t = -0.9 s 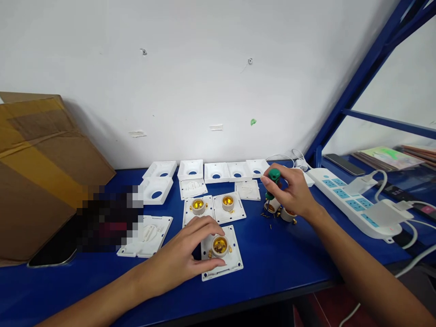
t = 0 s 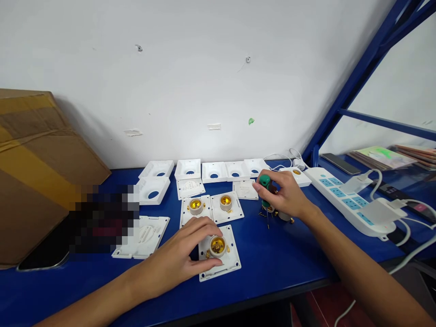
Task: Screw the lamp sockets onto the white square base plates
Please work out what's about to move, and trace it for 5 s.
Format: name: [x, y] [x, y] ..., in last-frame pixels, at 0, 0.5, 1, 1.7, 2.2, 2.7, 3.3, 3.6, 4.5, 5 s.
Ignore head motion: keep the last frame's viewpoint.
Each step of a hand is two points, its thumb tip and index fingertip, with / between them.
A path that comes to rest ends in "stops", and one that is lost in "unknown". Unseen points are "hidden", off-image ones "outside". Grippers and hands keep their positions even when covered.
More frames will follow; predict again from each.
green and black screwdriver: [266, 192] [272, 191] [255, 196] [249, 196] [249, 197] [257, 194] [251, 207] [245, 214] [240, 221] [239, 221]
small metal screw: [268, 226] [266, 226] [225, 231] [215, 229] [213, 230] [225, 229] [220, 246] [218, 246] hidden hidden
left hand: [220, 261]/[223, 244] [219, 260]/[223, 242] [219, 248]/[220, 230] [210, 234]/[214, 236] [209, 231]/[212, 236] [217, 246]/[216, 233] [223, 263]/[225, 240] [224, 265]/[225, 242] stops
right hand: [251, 185]/[262, 193] [261, 173]/[270, 187] [263, 175]/[256, 185] [260, 177]/[251, 185] [260, 180]/[252, 185] [269, 173]/[259, 182] [257, 184]/[252, 193] [248, 200]/[246, 203] [238, 220]/[237, 216] [237, 223]/[235, 217]

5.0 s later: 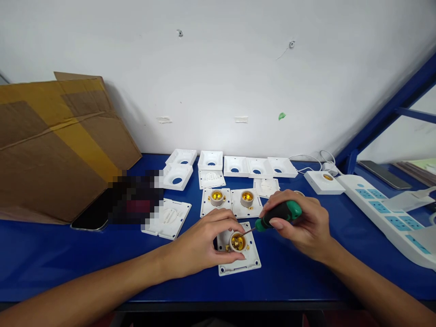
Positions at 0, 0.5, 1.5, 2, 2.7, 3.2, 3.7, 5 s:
green and black screwdriver: [269, 219] [253, 214] [257, 216] [248, 212] [246, 214] [251, 214] [257, 213] [250, 213]
right hand: [267, 220]/[265, 213] [243, 218]/[247, 216] [247, 225]/[245, 209] [250, 222]/[232, 188] [250, 222]/[234, 194] [253, 219]/[243, 198] [247, 221]/[252, 199] [261, 210]/[243, 195]

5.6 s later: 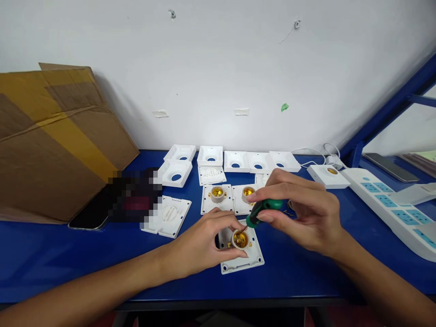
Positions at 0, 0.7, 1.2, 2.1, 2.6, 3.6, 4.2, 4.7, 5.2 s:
green and black screwdriver: [258, 213] [258, 205] [254, 211] [246, 210] [248, 207] [249, 214] [251, 211] [251, 206] [248, 201]
right hand: [258, 217]/[247, 203] [264, 209]/[251, 177] [264, 218]/[243, 202] [258, 218]/[247, 204] [263, 210]/[250, 198] [265, 218]/[245, 216] [262, 214]/[246, 205] [257, 212]/[246, 194] [240, 209]/[236, 188]

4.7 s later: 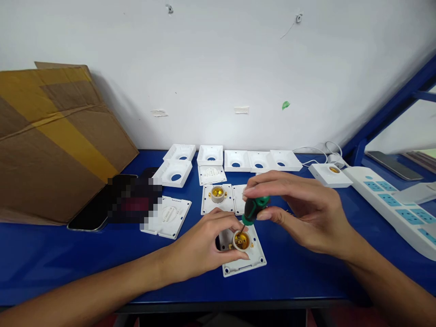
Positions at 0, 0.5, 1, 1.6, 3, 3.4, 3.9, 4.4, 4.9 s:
green and black screwdriver: [253, 208] [249, 203] [245, 210] [236, 214] [248, 217] [231, 208] [241, 209] [251, 207] [244, 218]
left hand: [248, 260]/[243, 238] [248, 260]/[242, 238] [250, 259]/[243, 238] [250, 262]/[243, 242] [248, 257]/[253, 237] [248, 254]/[244, 236] [247, 258]/[244, 237] [246, 256]/[243, 236] [248, 253]/[246, 240]
right hand: [258, 214]/[247, 196] [241, 211]/[236, 189] [248, 220]/[228, 197] [248, 218]/[225, 197] [246, 165]/[242, 234] [228, 167]/[218, 202] [243, 205]/[215, 200] [253, 213]/[227, 201] [223, 236]/[223, 221]

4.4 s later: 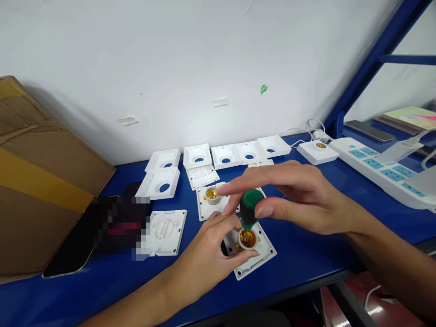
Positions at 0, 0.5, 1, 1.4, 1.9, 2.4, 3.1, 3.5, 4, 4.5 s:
green and black screwdriver: [250, 209] [244, 223] [250, 210] [244, 215] [243, 217] [255, 204] [252, 211] [243, 213] [241, 210] [245, 209]
left hand: [255, 253]/[248, 233] [256, 249]/[251, 237] [254, 252]/[248, 233] [255, 251]/[253, 227] [256, 250]/[254, 228] [254, 253]/[249, 229] [254, 250]/[252, 229] [257, 253]/[253, 230] [255, 254]/[250, 232] [256, 253]/[248, 238]
right hand: [254, 215]/[221, 208] [225, 250]/[221, 232] [250, 217]/[235, 206] [245, 225]/[221, 207] [238, 239]/[228, 220] [235, 215]/[265, 208] [245, 220]/[241, 208] [249, 236]/[214, 207] [246, 237]/[216, 202] [244, 238]/[214, 200]

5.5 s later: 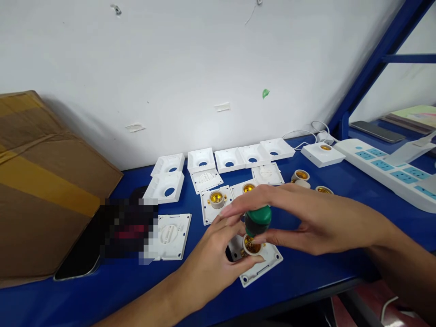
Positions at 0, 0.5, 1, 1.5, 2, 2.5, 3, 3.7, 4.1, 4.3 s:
green and black screwdriver: [257, 221] [253, 224] [252, 215] [249, 223] [250, 222] [250, 215] [250, 222] [252, 218] [254, 220] [252, 227]
left hand: [261, 258]/[254, 243] [261, 257]/[255, 243] [259, 257]/[250, 244] [261, 255]/[254, 245] [260, 256]/[256, 236] [260, 258]/[254, 241] [262, 257]/[255, 239] [262, 256]/[256, 240] [262, 256]/[259, 235] [261, 255]/[260, 234]
right hand: [258, 243]/[220, 217] [251, 240]/[226, 224] [254, 241]/[220, 210] [247, 242]/[218, 217] [257, 239]/[219, 217] [254, 234]/[218, 205] [260, 231]/[222, 217] [254, 236]/[219, 209] [263, 234]/[224, 215] [255, 240]/[223, 220]

